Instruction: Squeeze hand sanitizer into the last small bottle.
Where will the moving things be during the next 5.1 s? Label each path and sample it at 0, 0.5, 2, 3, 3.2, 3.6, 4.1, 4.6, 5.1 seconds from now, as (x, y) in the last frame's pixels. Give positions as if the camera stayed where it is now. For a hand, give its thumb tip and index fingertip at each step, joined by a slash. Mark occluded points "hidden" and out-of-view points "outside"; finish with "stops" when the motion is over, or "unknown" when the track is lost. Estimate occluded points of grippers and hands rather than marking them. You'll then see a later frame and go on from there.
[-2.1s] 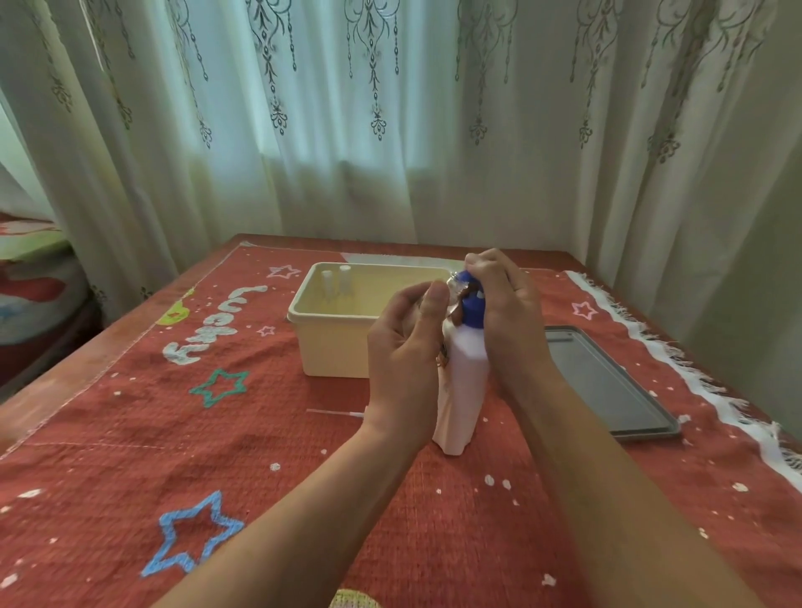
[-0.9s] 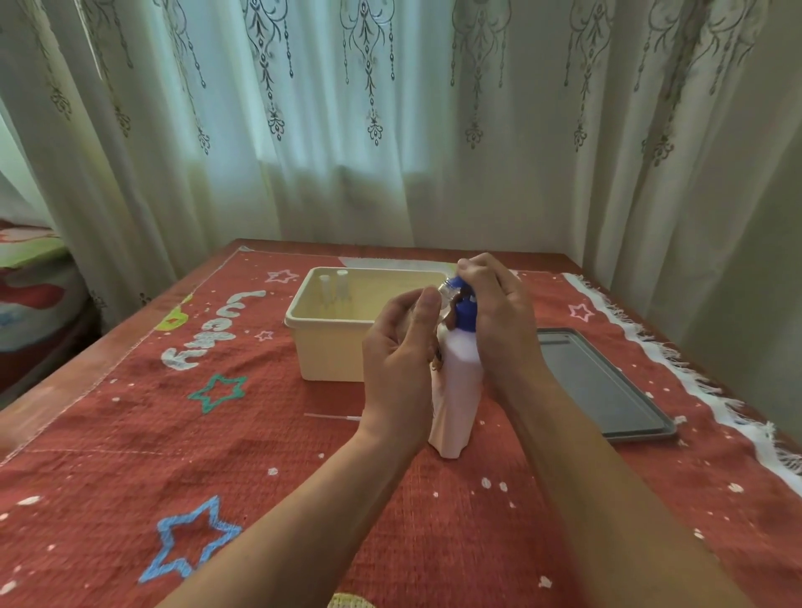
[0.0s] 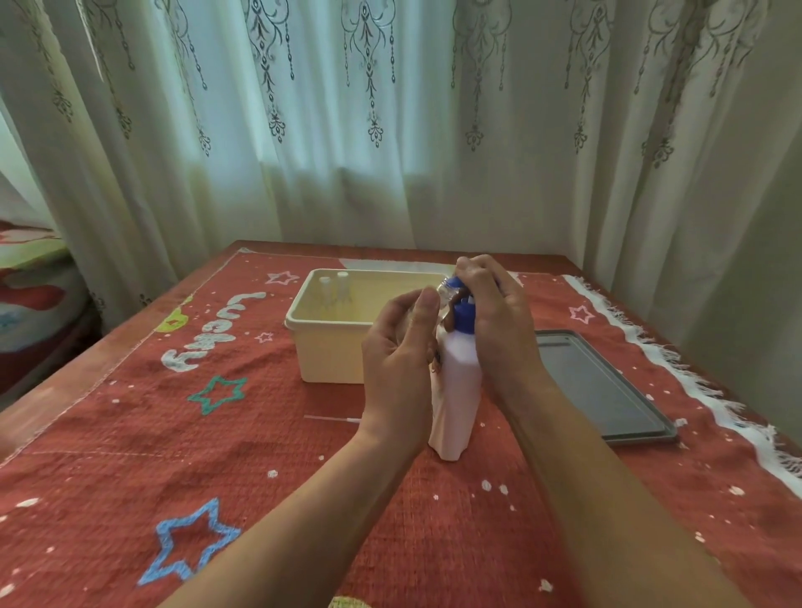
left hand: (436, 295)/(449, 293) (434, 294)/(447, 299) (418, 292)/(442, 311) (412, 301)/(434, 314) (412, 302)/(435, 312) (414, 293)/(439, 304) (414, 292)/(441, 301) (415, 292)/(441, 305) (412, 294)/(438, 311)

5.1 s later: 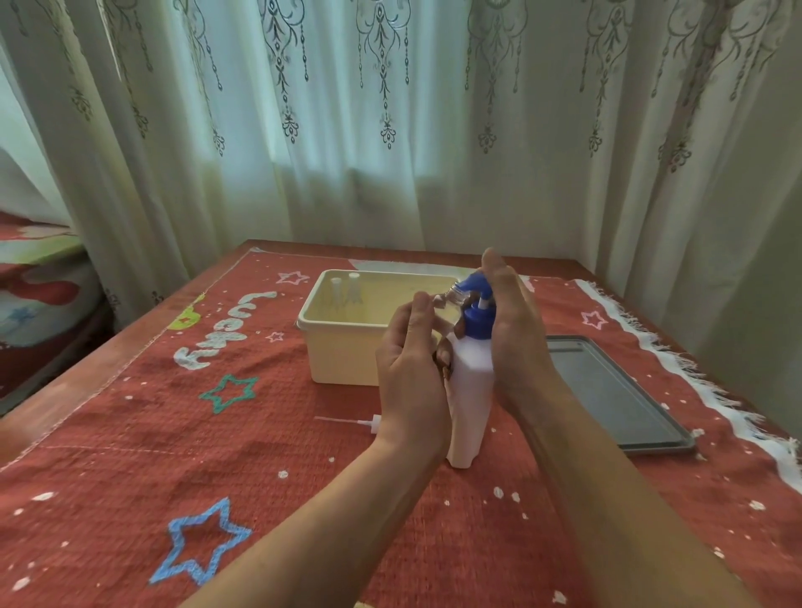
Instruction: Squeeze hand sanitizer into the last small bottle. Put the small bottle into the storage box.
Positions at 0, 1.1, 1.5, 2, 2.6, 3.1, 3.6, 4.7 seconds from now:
small clear bottle: (439, 302) (426, 280) (374, 314) (334, 371) (331, 397) (344, 409) (349, 415) (357, 423)
white spray cap with tube: (372, 424) (372, 424) (372, 424) (388, 428) (419, 372) (411, 381) (398, 392) (386, 413)
white hand sanitizer bottle with blue pump: (471, 385) (491, 371) stops
left hand: (427, 297)/(453, 315) (438, 278)/(449, 264) (379, 305)/(389, 289) (352, 382)/(343, 343) (353, 407)/(346, 372) (360, 421)/(362, 385) (366, 421)/(368, 393) (372, 430)/(381, 401)
right hand: (488, 254)/(461, 284) (565, 230)/(539, 239) (484, 288)/(467, 286) (373, 419)/(370, 404) (406, 371)/(413, 357) (398, 380)/(403, 379) (385, 393)/(393, 380) (390, 376)/(390, 399)

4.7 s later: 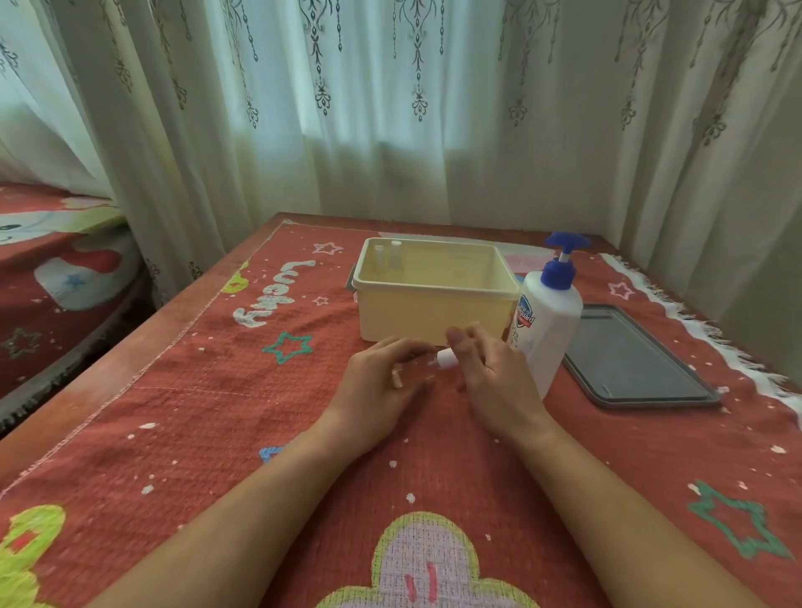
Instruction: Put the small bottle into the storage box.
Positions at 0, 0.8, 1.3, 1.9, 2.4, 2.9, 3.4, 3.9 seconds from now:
small clear bottle: (415, 371) (411, 369) (418, 370) (414, 369) (417, 375) (425, 340) (410, 235) (410, 272)
white spray cap with tube: (449, 357) (447, 348) (458, 352) (451, 346) (445, 354) (443, 311) (430, 197) (414, 247)
left hand: (428, 377)/(436, 351) (427, 371)/(431, 349) (440, 378)/(443, 345) (434, 374)/(434, 346) (434, 383)/(432, 366) (436, 348)/(429, 351) (384, 250)/(385, 236) (380, 267)/(380, 244)
right hand: (451, 326)/(445, 350) (430, 351)/(440, 346) (442, 333)/(453, 363) (429, 350)/(442, 356) (419, 355)/(436, 363) (426, 322)/(426, 321) (419, 202)/(425, 214) (405, 267)/(414, 266)

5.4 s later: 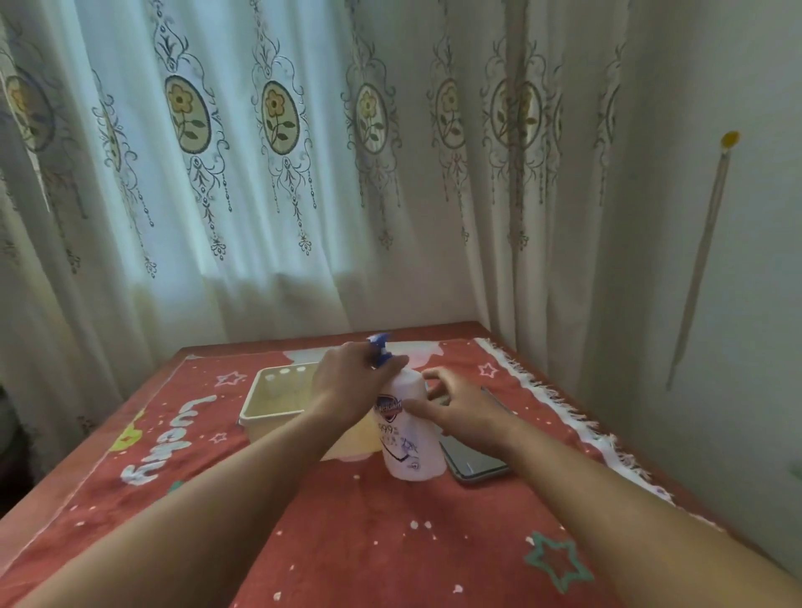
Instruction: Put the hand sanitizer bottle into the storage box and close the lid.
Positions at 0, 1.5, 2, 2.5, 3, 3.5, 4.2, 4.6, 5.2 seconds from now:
white hand sanitizer bottle with blue pump: (406, 420) (316, 391) (318, 410) (317, 421) (320, 435) (330, 434) stops
grey storage box lid: (476, 445) (476, 445) (476, 445) (476, 445) (476, 445) (460, 431) (452, 417) (425, 374) (285, 331)
left hand: (403, 355)/(390, 370) (274, 383)/(276, 395) (282, 403)/(269, 416) (292, 426)/(278, 430) (301, 441)/(285, 442) (352, 433)/(348, 433) (349, 419)/(348, 425) (318, 392)/(324, 397) (225, 304)/(238, 332)
right hand: (402, 399)/(417, 373) (325, 409)/(317, 375) (321, 420)/(323, 412) (322, 433)/(321, 423) (318, 433)/(323, 418) (427, 441)/(447, 436) (426, 418)/(439, 420) (407, 345)/(428, 343) (345, 274)/(362, 271)

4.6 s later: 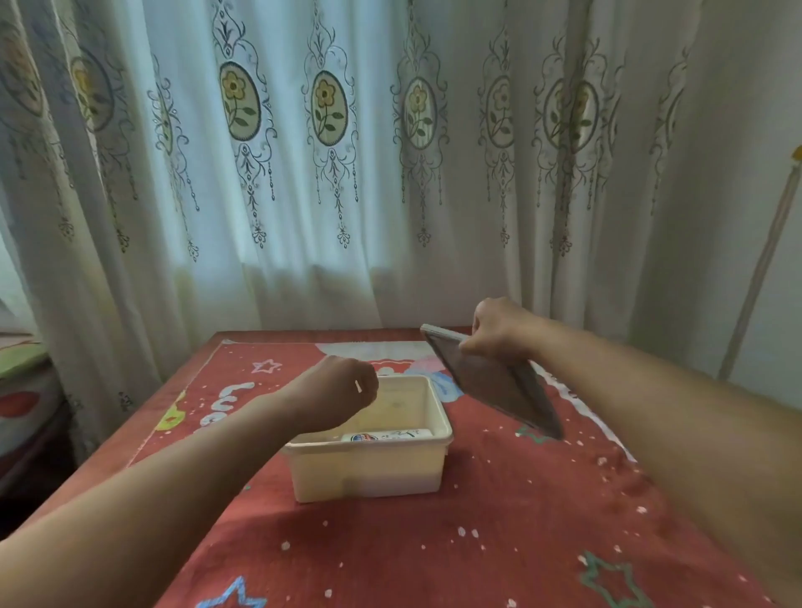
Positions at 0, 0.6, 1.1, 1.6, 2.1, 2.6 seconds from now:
grey storage box lid: (495, 382) (363, 331) (363, 393) (369, 409) stops
left hand: (370, 390)/(376, 396) (286, 295)/(296, 324) (295, 398)/(301, 399) (302, 400)/(292, 382) (307, 393)/(302, 375) (308, 390)/(293, 409)
right hand: (463, 349)/(485, 348) (409, 273)/(423, 271) (423, 390)/(424, 372) (436, 407)/(436, 381) (428, 392)/(433, 381) (433, 388)/(446, 402)

